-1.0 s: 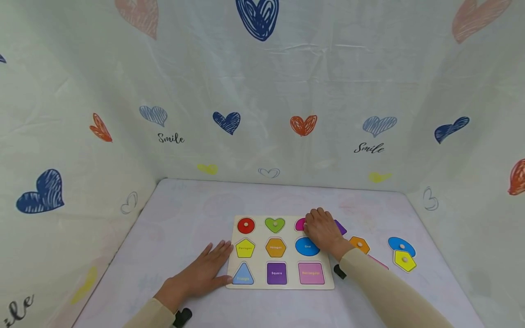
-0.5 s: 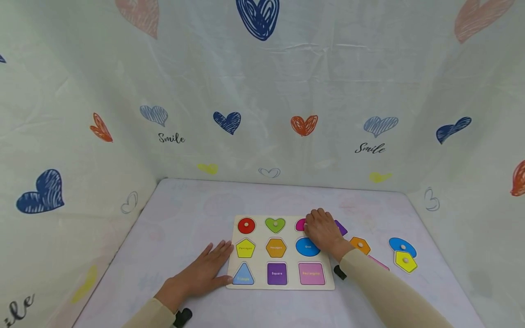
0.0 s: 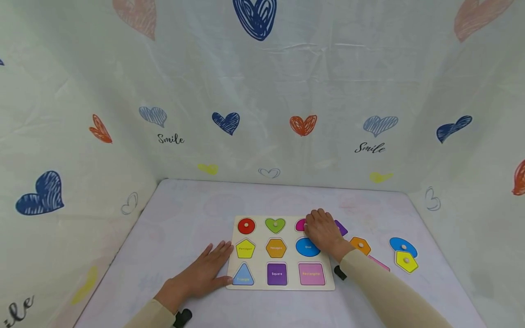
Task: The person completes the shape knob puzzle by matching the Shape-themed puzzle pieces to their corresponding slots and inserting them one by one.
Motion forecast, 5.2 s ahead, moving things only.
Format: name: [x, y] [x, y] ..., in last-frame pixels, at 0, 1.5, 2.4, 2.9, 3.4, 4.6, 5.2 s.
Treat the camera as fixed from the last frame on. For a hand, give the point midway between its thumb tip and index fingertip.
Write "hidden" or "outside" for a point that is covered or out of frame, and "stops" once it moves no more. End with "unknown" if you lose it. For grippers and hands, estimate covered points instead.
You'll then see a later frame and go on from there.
yellow pentagon puzzle piece: [406, 261] [406, 261] [406, 261] [403, 259] [406, 259] [390, 249] [364, 240]
right hand: [305, 227] [320, 226] [370, 244] [406, 267] [413, 269] [397, 255] [369, 245]

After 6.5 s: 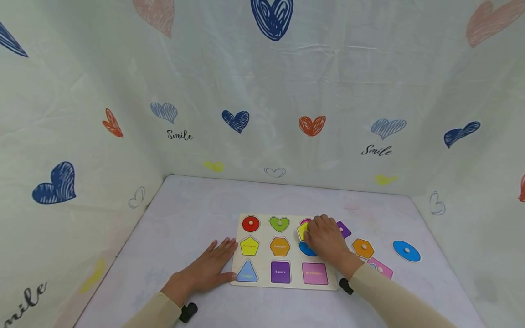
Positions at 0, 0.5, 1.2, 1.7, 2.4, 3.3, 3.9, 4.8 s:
yellow pentagon puzzle piece: [306, 232] [284, 233] [259, 239] [251, 244] stops
right hand: [307, 234] [285, 235] [258, 239] [250, 242] [247, 243] [246, 244] [245, 244] [255, 241]

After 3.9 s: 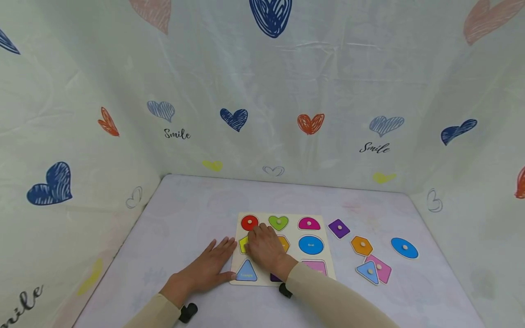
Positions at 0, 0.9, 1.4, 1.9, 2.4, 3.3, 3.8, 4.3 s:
right hand: [244, 243] [255, 240] [275, 234] [300, 234] [326, 236] [366, 247] [364, 247] [364, 243]

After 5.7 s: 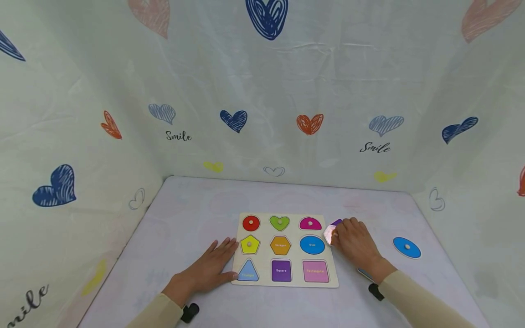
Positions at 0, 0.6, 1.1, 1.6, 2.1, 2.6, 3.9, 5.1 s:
orange hexagon puzzle piece: [333, 235] [318, 235] [303, 236] [289, 239] [282, 243] stops
right hand: [338, 238] [320, 236] [304, 236] [291, 239] [283, 244] [281, 245] [280, 245] [302, 234]

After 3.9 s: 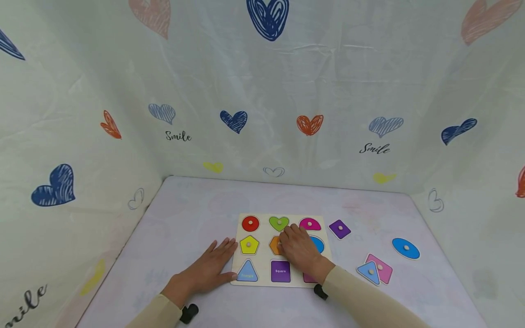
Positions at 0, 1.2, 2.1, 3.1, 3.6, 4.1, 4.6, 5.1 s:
blue oval puzzle piece: [405, 248] [405, 248] [405, 248] [404, 246] [404, 246] [404, 246] [393, 241] [373, 235]
right hand: [279, 245] [301, 235] [338, 231] [408, 252] [410, 252] [412, 256] [401, 247] [378, 239]

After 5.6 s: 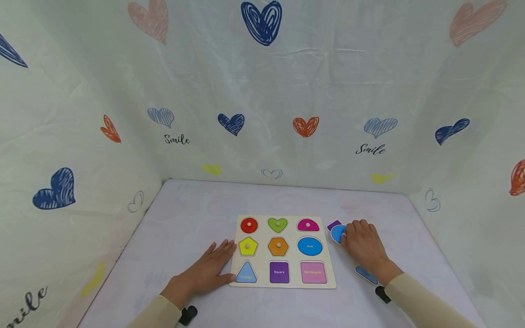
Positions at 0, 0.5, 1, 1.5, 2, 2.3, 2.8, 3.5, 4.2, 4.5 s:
blue oval puzzle piece: [341, 234] [321, 239] [310, 243] stops
right hand: [348, 239] [325, 241] [312, 245] [310, 246] [309, 247] [309, 247] [309, 247] [309, 247] [322, 247] [344, 254]

